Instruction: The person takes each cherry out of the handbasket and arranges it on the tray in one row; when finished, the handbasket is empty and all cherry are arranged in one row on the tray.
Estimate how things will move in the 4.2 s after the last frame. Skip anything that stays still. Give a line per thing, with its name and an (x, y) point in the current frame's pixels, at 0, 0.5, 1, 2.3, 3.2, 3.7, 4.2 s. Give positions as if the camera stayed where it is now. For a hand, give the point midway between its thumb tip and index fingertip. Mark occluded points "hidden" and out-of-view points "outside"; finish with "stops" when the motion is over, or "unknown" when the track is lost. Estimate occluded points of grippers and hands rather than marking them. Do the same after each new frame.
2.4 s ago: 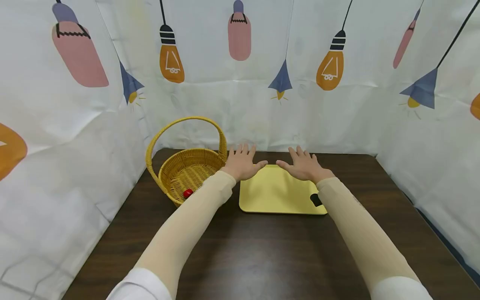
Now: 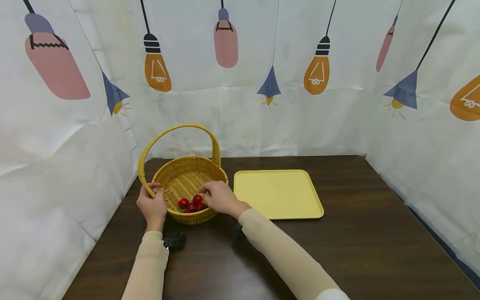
red cherry: hidden hidden hidden (231, 180) (242, 193) stops
right hand: (191, 196) (193, 208) (195, 211) (220, 182) (234, 196) stops

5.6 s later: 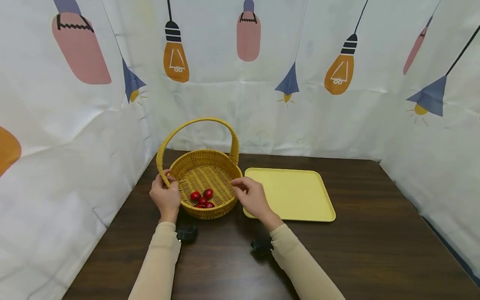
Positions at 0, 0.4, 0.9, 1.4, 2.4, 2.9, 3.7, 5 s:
red cherry: (209, 205) (209, 205) hidden hidden (225, 186) (255, 176) (264, 189) (262, 192)
right hand: (225, 187) (201, 197) (195, 208) (196, 210) (215, 187) (245, 176) (256, 191) (256, 187)

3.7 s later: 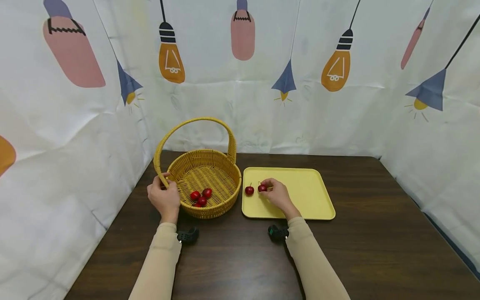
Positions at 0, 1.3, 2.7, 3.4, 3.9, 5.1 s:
red cherry: (207, 193) (207, 193) (207, 193) (206, 193) (208, 196) (222, 180)
right hand: (254, 190) (254, 186) (198, 194) (192, 196) (198, 201) (212, 180)

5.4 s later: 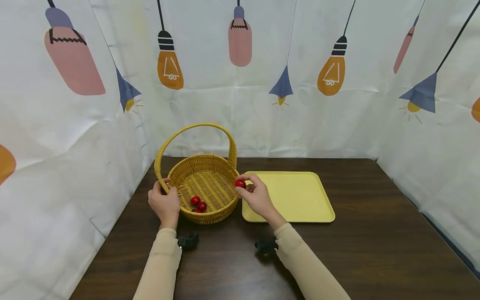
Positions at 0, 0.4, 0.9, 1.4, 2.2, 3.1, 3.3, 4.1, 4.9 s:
red cherry: (240, 183) (262, 179) (276, 180) (275, 189) (271, 193) stops
right hand: (229, 184) (252, 180) (267, 181) (265, 191) (262, 197) (264, 189) (261, 183) (206, 198) (194, 211)

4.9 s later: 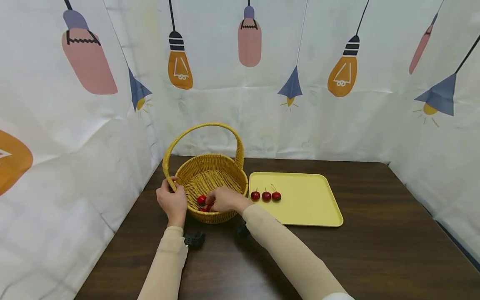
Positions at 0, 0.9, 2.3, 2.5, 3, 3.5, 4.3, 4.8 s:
red cherry: (209, 204) (213, 193) (278, 183) (286, 184) (288, 192) (288, 195) stops
red cherry: (202, 200) (209, 194) stops
right hand: (200, 210) (201, 197) (270, 183) (277, 185) (280, 192) (281, 196) (279, 197) (282, 187)

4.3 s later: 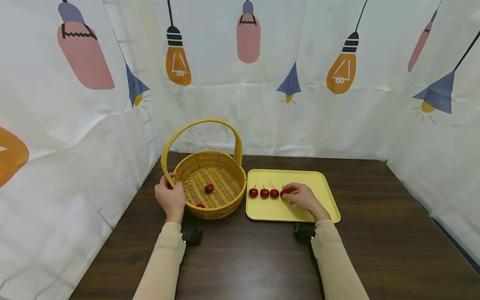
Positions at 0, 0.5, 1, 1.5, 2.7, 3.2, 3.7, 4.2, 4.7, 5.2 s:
red cherry: (200, 206) (200, 206) (200, 206) (200, 206) hidden (204, 199) (210, 191) (246, 181) (281, 173) (300, 174)
right hand: (277, 194) (280, 185) (248, 185) (214, 203) (192, 210) (194, 202) (197, 192) (236, 182) (271, 171) (293, 173)

